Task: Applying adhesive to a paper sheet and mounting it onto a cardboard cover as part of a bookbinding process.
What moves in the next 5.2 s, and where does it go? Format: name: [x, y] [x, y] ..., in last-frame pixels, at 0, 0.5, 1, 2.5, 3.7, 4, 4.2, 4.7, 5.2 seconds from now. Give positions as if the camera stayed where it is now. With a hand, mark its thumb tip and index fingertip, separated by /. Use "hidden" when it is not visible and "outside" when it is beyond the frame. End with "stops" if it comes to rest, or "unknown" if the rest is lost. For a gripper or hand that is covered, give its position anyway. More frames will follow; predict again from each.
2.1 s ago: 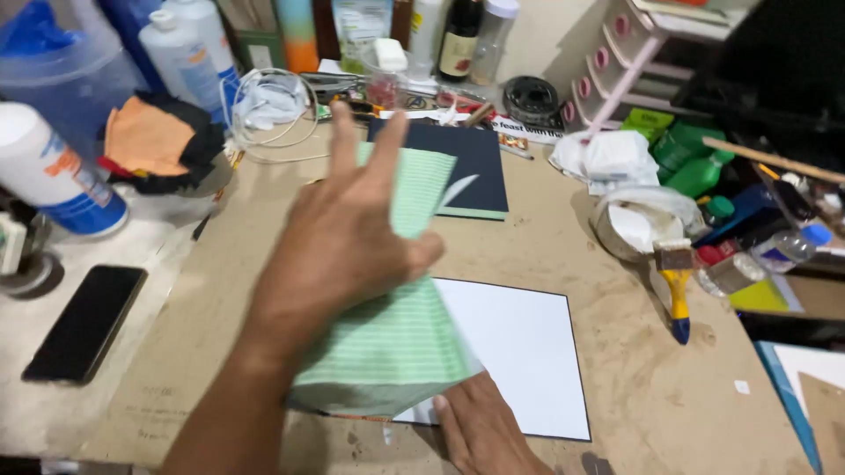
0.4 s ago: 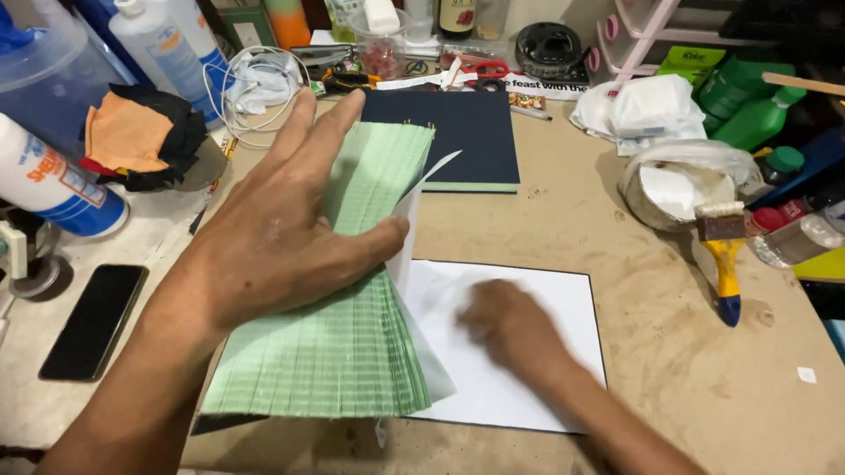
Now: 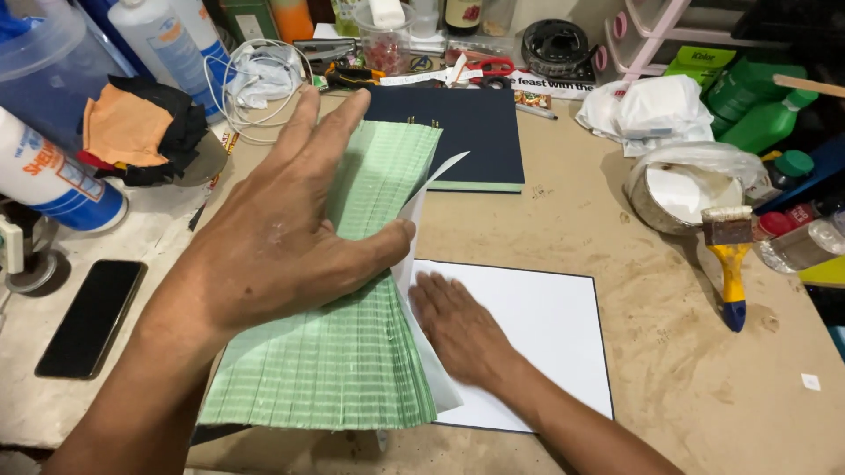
left hand: [408, 232]/[361, 92] [400, 239]/[352, 90] [392, 238]/[343, 87] [387, 239]/[357, 105] [390, 247]/[338, 82] [384, 244]/[335, 79] [391, 240]/[336, 80] stops
right hand: [423, 325]/[411, 290] [435, 435]/[409, 443] [499, 356]/[494, 333] [446, 397]/[447, 421] [472, 350]/[483, 333] [473, 348]/[485, 318] [467, 289]/[483, 324] [453, 322]/[469, 341] [415, 277]/[433, 263]

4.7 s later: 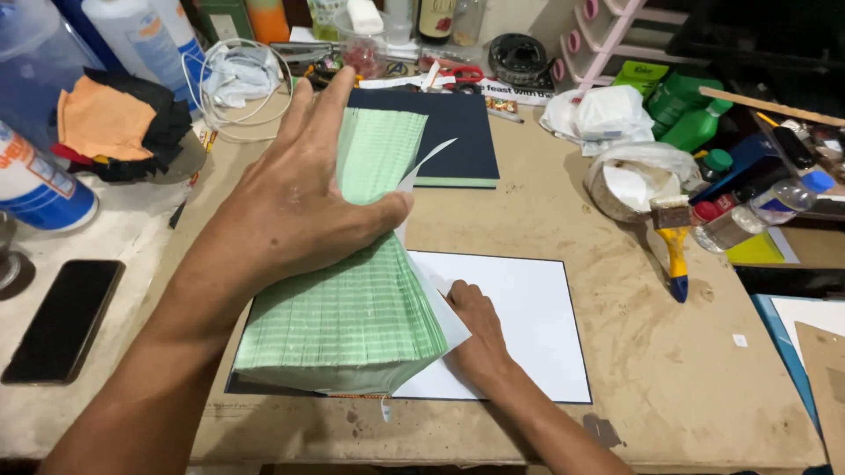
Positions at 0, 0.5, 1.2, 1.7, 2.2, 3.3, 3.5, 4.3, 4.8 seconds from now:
flat brown wooden folding stick: hidden hidden hidden [541, 300] [544, 283] hidden hidden [402, 398] hidden
left hand: [406, 203]/[344, 67] [402, 205]/[344, 67] [397, 205]/[332, 67] [398, 206]/[338, 66] [401, 205]/[337, 66] [402, 203]/[343, 61] [405, 202]/[347, 61] [394, 202]/[371, 153] [408, 213]/[342, 71]
right hand: [443, 300]/[458, 318] [405, 261]/[419, 249] [561, 287]/[553, 256] [550, 322]/[536, 296] [559, 294]/[551, 284] [467, 308]/[462, 304] [436, 291]/[445, 304] [435, 408]/[404, 398] [431, 289]/[413, 278]

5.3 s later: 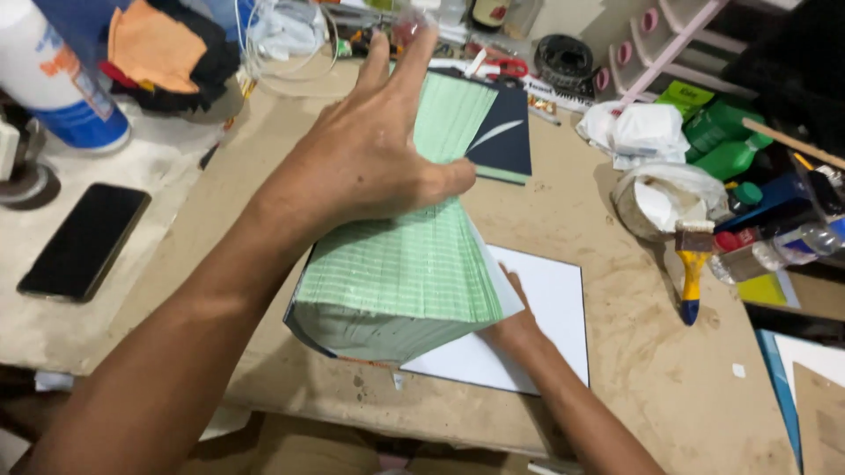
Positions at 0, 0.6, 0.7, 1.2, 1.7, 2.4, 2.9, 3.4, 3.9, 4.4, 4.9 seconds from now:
thick book block with green edges and white endpapers: [403, 257] [406, 254] [406, 253] [401, 258] [399, 262] [395, 258] [400, 256] [392, 258] [387, 254] stops
flat brown wooden folding stick: hidden hidden hidden hidden [463, 259] hidden hidden [465, 221] [566, 274] [564, 263] [556, 306]
left hand: [470, 179]/[428, 20] [464, 180]/[434, 24] [470, 176]/[437, 23] [465, 179]/[428, 24] [464, 179]/[432, 31] [465, 172]/[437, 22] [471, 179]/[434, 24] [465, 173]/[424, 29] [463, 175]/[426, 25] [465, 178]/[423, 29] [462, 172]/[439, 65]
right hand: [462, 278]/[456, 268] [488, 292]/[490, 292] [505, 284]/[507, 287] [468, 243]/[487, 264] [458, 251]/[482, 273] [453, 365]/[441, 362] [444, 322]/[443, 320] [465, 229]/[460, 217] [562, 292]/[559, 266] [569, 285]/[562, 264] [417, 384]/[426, 361]

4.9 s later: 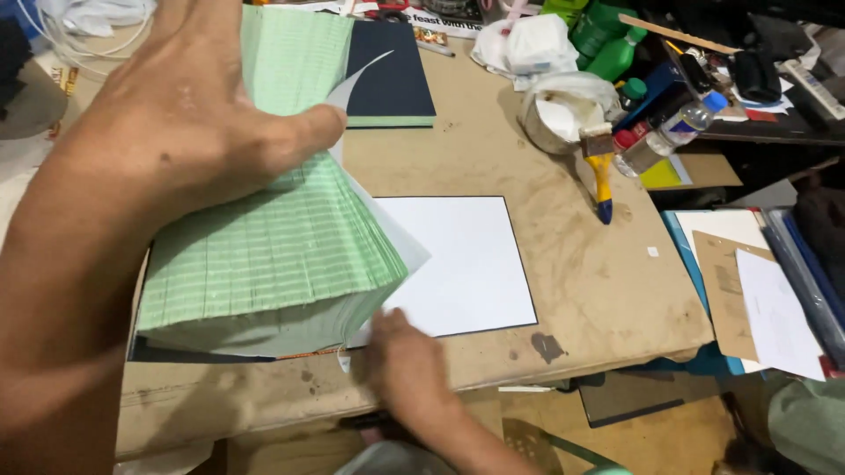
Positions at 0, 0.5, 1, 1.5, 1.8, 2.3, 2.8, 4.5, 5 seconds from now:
thick book block with green edges and white endpapers: [277, 237] [299, 231] [281, 230] [278, 225] [288, 228] [286, 229] [301, 226] [463, 247] [467, 246]
navy-edged cardboard book cover: [456, 264] [456, 264] [456, 264] [456, 264] [456, 264] [456, 264] [456, 264] [180, 205] [180, 278]
flat brown wooden folding stick: [489, 239] [492, 289] [545, 207] [584, 236] stops
left hand: [333, 119]/outside [327, 120]/outside [343, 118]/outside [346, 120]/outside [351, 114]/outside [352, 111]/outside [347, 119]/outside outside [189, 276]/[162, 230]
right hand: [373, 355]/[376, 330] [499, 299]/[497, 296] [542, 233]/[544, 199] [393, 276]/[388, 237] [409, 274]/[407, 230] [464, 245]/[468, 210] [397, 141]/[380, 105] [591, 246]/[566, 234] [590, 234]/[564, 214]

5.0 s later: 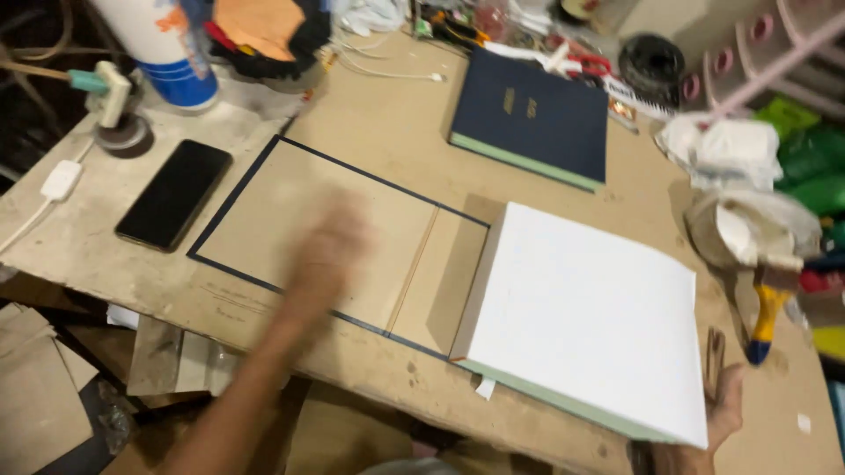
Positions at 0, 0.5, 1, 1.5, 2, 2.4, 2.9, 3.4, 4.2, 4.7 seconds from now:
thick book block with green edges and white endpapers: [588, 317] [542, 276] [524, 297] [538, 300] [543, 298] [541, 300] [519, 293] [545, 300] [543, 326] [567, 330]
navy-edged cardboard book cover: [343, 244] [343, 244] [343, 244] [343, 244] [343, 244] [284, 231] [268, 223] [298, 232] [326, 245] [351, 248]
left hand: [360, 242]/[354, 198] [403, 282]/[417, 244] [467, 226]/[461, 177] [512, 248]/[496, 196] [582, 400]/[633, 376] [627, 416]/[681, 382] outside [409, 370]/[398, 347] [406, 371]/[420, 338] [614, 444]/[630, 412]
right hand: [741, 366]/[712, 331] [689, 347]/[675, 315] [662, 221]/[666, 195] [637, 291]/[654, 272] [688, 282]/[663, 265] [680, 254]/[636, 244] [637, 257]/[617, 250] [669, 256]/[644, 297] [675, 301]/[665, 330] [653, 303]/[635, 281]

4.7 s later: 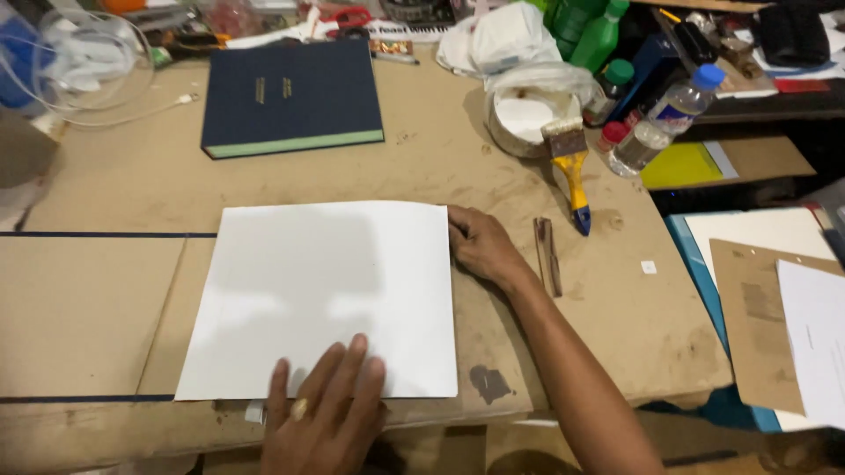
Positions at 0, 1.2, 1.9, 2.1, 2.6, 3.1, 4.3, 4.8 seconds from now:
thick book block with green edges and white endpapers: [327, 301] [335, 309] [331, 297] [354, 296] [357, 276] [333, 289] stops
navy-edged cardboard book cover: [92, 317] outside outside [43, 316] [107, 323] [140, 328] stops
glue brush with yellow and blue handle: [570, 172] [570, 172] [570, 172] [570, 172] [570, 172] [570, 172] [554, 89] [567, 80]
left hand: [386, 399]/[376, 361] [307, 307]/[280, 231] [204, 465]/[199, 322] [230, 412]/[194, 336] [240, 396]/[199, 327] [251, 316]/[236, 250] [451, 317]/[461, 248] unknown
right hand: [446, 227]/[422, 213] [256, 333]/[266, 270] [419, 427]/[456, 349] [450, 410]/[484, 352] [453, 381]/[492, 315] [443, 397]/[464, 330] [547, 101]/[565, 92] [554, 86]/[573, 85]

